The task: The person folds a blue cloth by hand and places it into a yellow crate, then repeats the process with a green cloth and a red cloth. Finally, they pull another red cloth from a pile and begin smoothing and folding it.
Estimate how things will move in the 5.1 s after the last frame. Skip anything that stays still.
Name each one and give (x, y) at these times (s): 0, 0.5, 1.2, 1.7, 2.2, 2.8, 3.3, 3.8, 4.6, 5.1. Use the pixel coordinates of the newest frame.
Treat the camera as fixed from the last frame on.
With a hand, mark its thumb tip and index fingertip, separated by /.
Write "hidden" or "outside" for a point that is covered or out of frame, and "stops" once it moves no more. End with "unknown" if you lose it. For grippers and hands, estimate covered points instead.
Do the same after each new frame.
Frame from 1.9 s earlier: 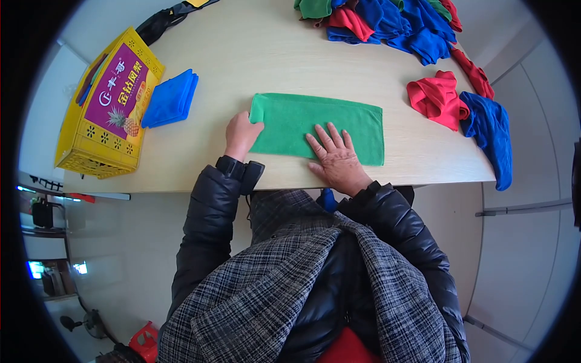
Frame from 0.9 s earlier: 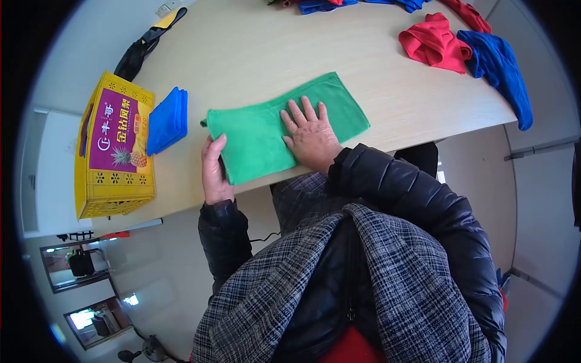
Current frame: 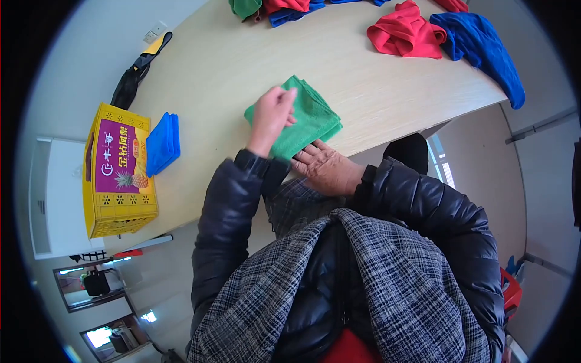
green cloth: (300, 120) (291, 120) (273, 130) (276, 133) (274, 126) (277, 123) (278, 129) (286, 127) (282, 128) (286, 125)
left hand: (295, 95)/(289, 106) (289, 152)/(279, 123) (276, 145)/(249, 119) (290, 168)/(278, 142) (287, 159)/(283, 141) (285, 167)/(283, 144) (271, 157)/(265, 133) (280, 136)/(268, 113) (297, 153)/(279, 127) (303, 167)/(286, 135)
right hand: (307, 184)/(289, 161) (293, 182)/(284, 165) (281, 129)/(278, 103) unknown

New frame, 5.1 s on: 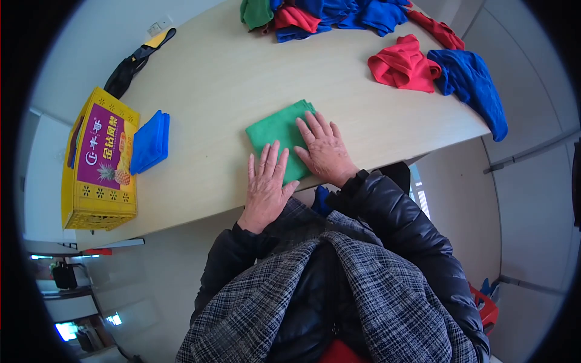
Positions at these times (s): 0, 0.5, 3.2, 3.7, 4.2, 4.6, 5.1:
green cloth: (288, 141) (272, 157) (143, 135) stops
red cloth: (403, 64) (403, 64) (403, 64) (404, 62) (382, 64) (323, 110) (277, 135)
left hand: (297, 184)/(285, 151) (258, 203)/(246, 190) (130, 151)/(136, 145) (172, 185)/(177, 181) (269, 115)/(267, 113) (280, 101)/(276, 96) (171, 108)/(166, 102)
right hand: (296, 149)/(301, 121) (286, 164)/(284, 135) (322, 163)/(316, 144) (411, 77)/(417, 76) (384, 30)/(383, 33) (339, 31)/(333, 37) (332, 116)/(333, 109)

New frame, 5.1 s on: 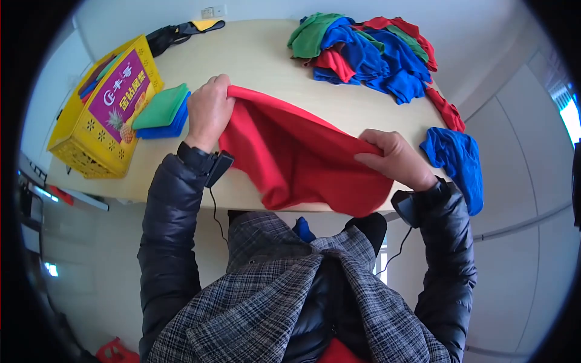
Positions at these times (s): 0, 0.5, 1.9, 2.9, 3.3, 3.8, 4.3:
red cloth: (304, 156) (277, 155) (258, 167) (300, 158) (300, 152) (297, 174) (335, 136)
left hand: (227, 94)/(226, 87) (185, 112)/(186, 107) (174, 108)/(179, 105) (308, 155)/(304, 153) (316, 173)/(316, 168) (291, 128)/(290, 123) (267, 45)/(264, 47)
right hand: (359, 155)/(361, 151) (389, 159)/(394, 157) (411, 125)/(394, 128) (314, 157)/(313, 159) (317, 162)/(309, 166) (319, 186)/(313, 181) (424, 143)/(419, 133)

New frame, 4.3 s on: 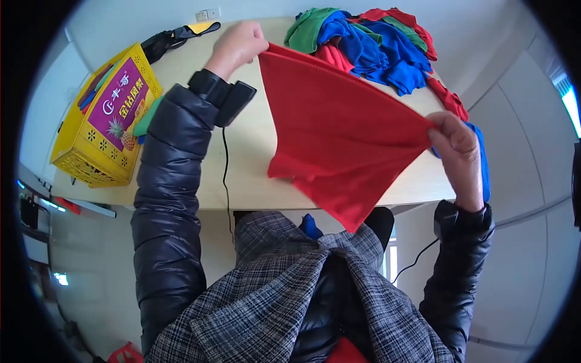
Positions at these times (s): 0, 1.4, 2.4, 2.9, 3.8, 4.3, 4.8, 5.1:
red cloth: (336, 132) (255, 94) (291, 145) (289, 148) (297, 138) (296, 121) (318, 84) (314, 131)
left hand: (261, 44)/(259, 46) (170, 15)/(174, 13) (234, 170)/(226, 175) (235, 161)/(227, 166) (224, 145)/(220, 148) (185, 70)/(195, 64) (221, 30)/(226, 31) (233, 130)/(233, 129)
right hand: (428, 134)/(422, 125) (327, 125)/(320, 113) (350, 186)/(351, 169) (349, 185)/(348, 171) (356, 169)/(354, 161) (406, 97)/(406, 95) (417, 76)/(415, 75) (369, 178)/(370, 176)

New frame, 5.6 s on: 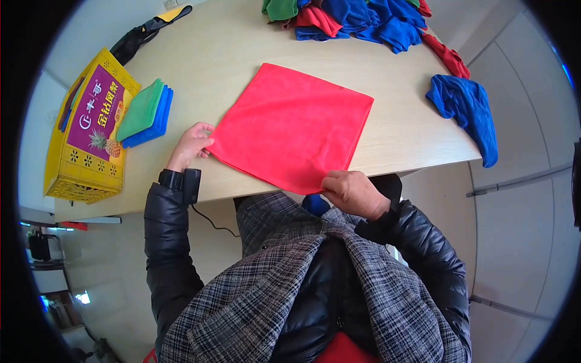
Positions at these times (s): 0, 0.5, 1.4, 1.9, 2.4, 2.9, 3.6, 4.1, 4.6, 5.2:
red cloth: (292, 127) (299, 137) (291, 124) (286, 117) (288, 118) (287, 119) (280, 125) (276, 129) (259, 126) (260, 131)
left hand: (213, 139)/(213, 130) (220, 139)/(222, 131) (226, 71)/(225, 73) (227, 80)/(225, 77) (231, 170)/(228, 156) (222, 159)/(222, 153) (226, 179)/(226, 173) (230, 187)/(230, 180) (210, 104)/(208, 100) (217, 86)/(218, 85)
right hand: (328, 193)/(330, 189) (369, 156)/(370, 155) (373, 81)/(367, 82) (332, 84)/(335, 73) (331, 154)/(330, 128) (357, 152)/(355, 147) (358, 162)/(353, 155) (262, 184)/(252, 167) (235, 179)/(234, 174) (234, 188)/(232, 184)

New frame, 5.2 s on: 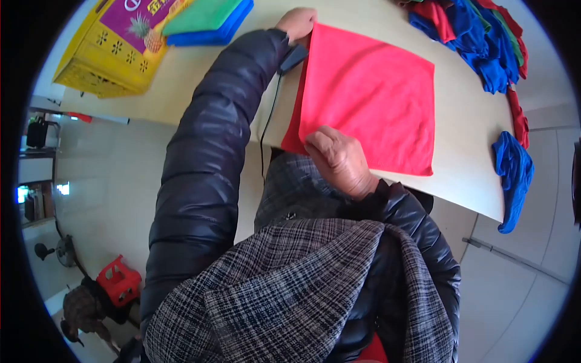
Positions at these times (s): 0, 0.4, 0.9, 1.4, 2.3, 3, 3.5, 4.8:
red cloth: (367, 100) (363, 98) (378, 100) (388, 108) (408, 114) (379, 109) (374, 110) (394, 124)
left hand: (314, 21)/(315, 22) (310, 24)/(315, 24) (315, 21)/(320, 20) (337, 56)/(345, 41) (353, 136)/(365, 101) (355, 64)/(356, 41) unknown
right hand: (310, 148)/(310, 142) (301, 152)/(300, 146) (341, 156)/(341, 139) (374, 193)/(374, 173) (403, 163)/(424, 140) (361, 67)/(376, 48) (430, 95)/(446, 85) (413, 165)/(427, 142)

